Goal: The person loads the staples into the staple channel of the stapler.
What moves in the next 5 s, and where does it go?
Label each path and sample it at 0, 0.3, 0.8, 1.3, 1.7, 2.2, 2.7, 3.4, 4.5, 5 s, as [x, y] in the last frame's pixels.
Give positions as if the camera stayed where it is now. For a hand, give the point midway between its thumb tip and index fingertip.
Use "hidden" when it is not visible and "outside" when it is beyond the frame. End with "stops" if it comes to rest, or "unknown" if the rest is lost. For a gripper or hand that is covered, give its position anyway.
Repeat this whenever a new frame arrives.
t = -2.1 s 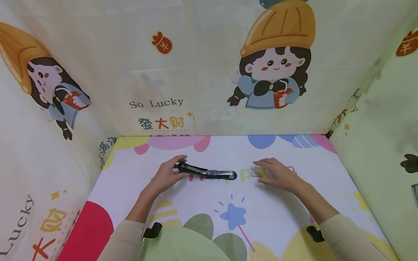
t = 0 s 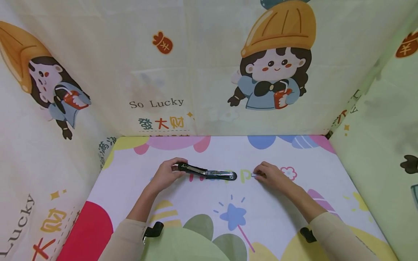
strip of silver staples: [255, 175] [254, 174] [249, 172] [242, 171] [232, 171] [224, 170] [217, 171] [215, 173] stops
right hand: [256, 177] [255, 176] [250, 173] [243, 173] [232, 173] [223, 173] [217, 175] stops

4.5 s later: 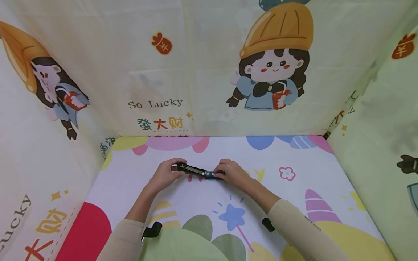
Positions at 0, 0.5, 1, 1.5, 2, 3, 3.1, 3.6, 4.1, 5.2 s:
right hand: [214, 176] [214, 176] [213, 177] [217, 178] [222, 178] [227, 178] [229, 177] [234, 177] stops

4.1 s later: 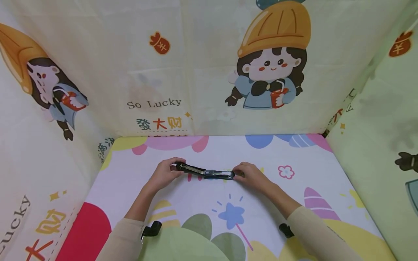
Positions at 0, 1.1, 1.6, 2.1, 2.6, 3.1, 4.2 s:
black stapler: [205, 173] [206, 172] [208, 172] [211, 171] [214, 171] [217, 170] [222, 171]
left hand: [183, 169] [185, 167] [190, 164] [197, 162] [204, 163] [215, 164] [226, 169]

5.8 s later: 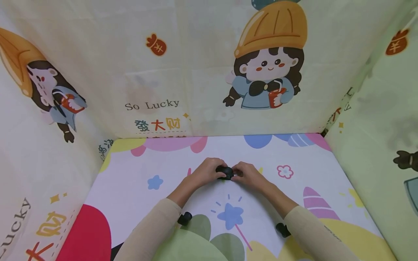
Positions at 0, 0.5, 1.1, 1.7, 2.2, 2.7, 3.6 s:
left hand: [227, 173] [223, 172] [224, 173] [224, 173] [225, 173] [225, 173] [207, 156]
right hand: [232, 177] [232, 177] [232, 177] [231, 177] [232, 177] [232, 177] [244, 168]

